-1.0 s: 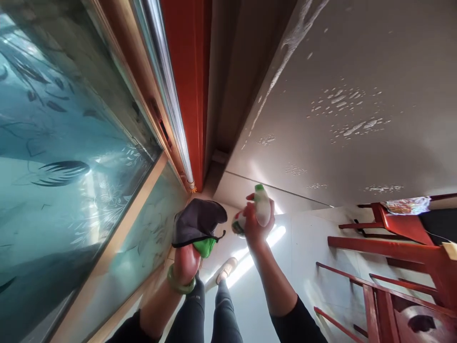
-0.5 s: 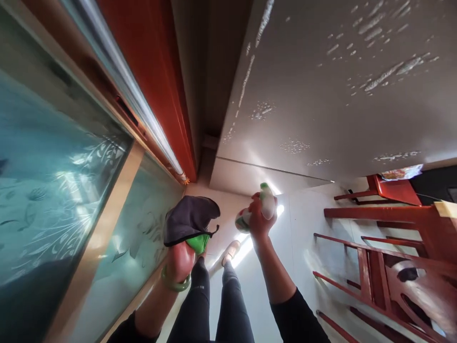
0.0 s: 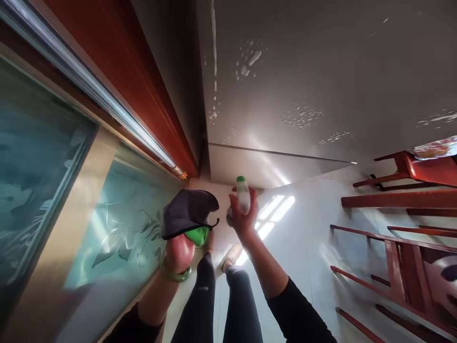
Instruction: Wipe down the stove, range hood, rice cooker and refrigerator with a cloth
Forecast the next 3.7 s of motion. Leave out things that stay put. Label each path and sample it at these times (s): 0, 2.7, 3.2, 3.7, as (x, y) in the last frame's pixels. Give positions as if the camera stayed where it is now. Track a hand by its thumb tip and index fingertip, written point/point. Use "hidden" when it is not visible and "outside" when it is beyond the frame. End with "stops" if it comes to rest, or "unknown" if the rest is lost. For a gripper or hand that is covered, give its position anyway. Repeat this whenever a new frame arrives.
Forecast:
gray and green cleaning cloth: (190, 216) (208, 194) (209, 176) (210, 158)
white spray bottle with green nozzle: (240, 201) (266, 209) (245, 210) (253, 213)
left hand: (164, 211)/(187, 203) (197, 191)/(204, 187) unknown
right hand: (231, 194)/(236, 190) (262, 204)/(264, 202) (241, 205)/(243, 201) (252, 207)/(253, 202)

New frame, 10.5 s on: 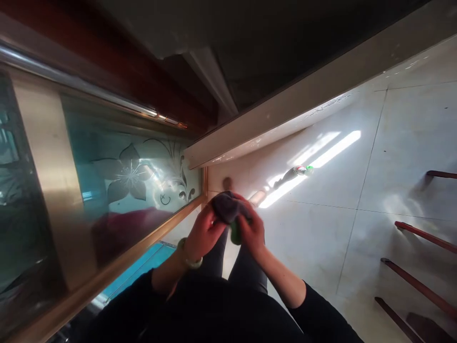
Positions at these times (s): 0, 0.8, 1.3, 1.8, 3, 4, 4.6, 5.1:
gray and green cleaning cloth: (228, 211) (207, 153) (196, 158) (223, 143) (359, 64) (363, 138) (332, 108) (448, 87)
gray lower refrigerator door: (300, 116) (300, 111) (300, 108) hidden (288, 114) (312, 78) (264, 50) (264, 50)
right hand: (236, 210)/(233, 196) (213, 164)/(205, 149) (204, 168)/(194, 156) (228, 153)/(222, 137) (390, 61)/(372, 53) (395, 131)/(379, 124) (362, 122)/(370, 87) outside/(449, 125)

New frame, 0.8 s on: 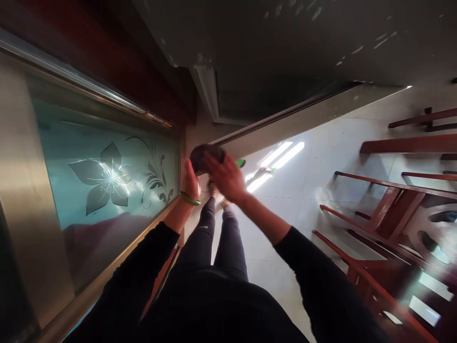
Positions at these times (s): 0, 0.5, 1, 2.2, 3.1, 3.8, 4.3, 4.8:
gray and green cleaning cloth: (209, 158) (198, 162) (224, 150) (320, 111) (323, 157) (311, 139) (363, 144) (380, 102)
gray lower refrigerator door: (284, 132) (284, 130) hidden (273, 132) (287, 107) (269, 88) stops
right hand: (216, 168)/(207, 154) (206, 172)/(195, 160) (229, 159)/(223, 145) (334, 114)/(326, 106) (337, 155)/(330, 150) (324, 149)/(327, 129) (391, 157)/(359, 156) unknown

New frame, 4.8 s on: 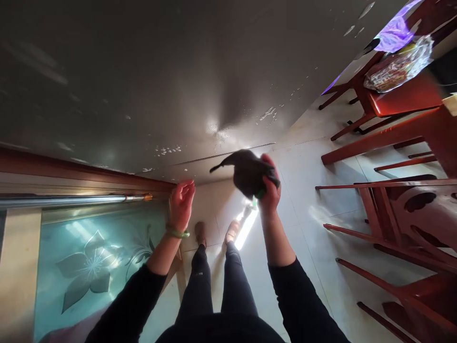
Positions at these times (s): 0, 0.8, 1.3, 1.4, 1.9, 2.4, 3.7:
gray and green cleaning cloth: (231, 174) (229, 141) (239, 149) (237, 149) (190, 157) (158, 162) (154, 155)
left hand: (194, 185)/(193, 183) (220, 154)/(216, 148) (221, 169)/(221, 170) (218, 176)/(220, 174) (154, 215)/(157, 208) (140, 228)/(145, 223) (126, 230)/(138, 226)

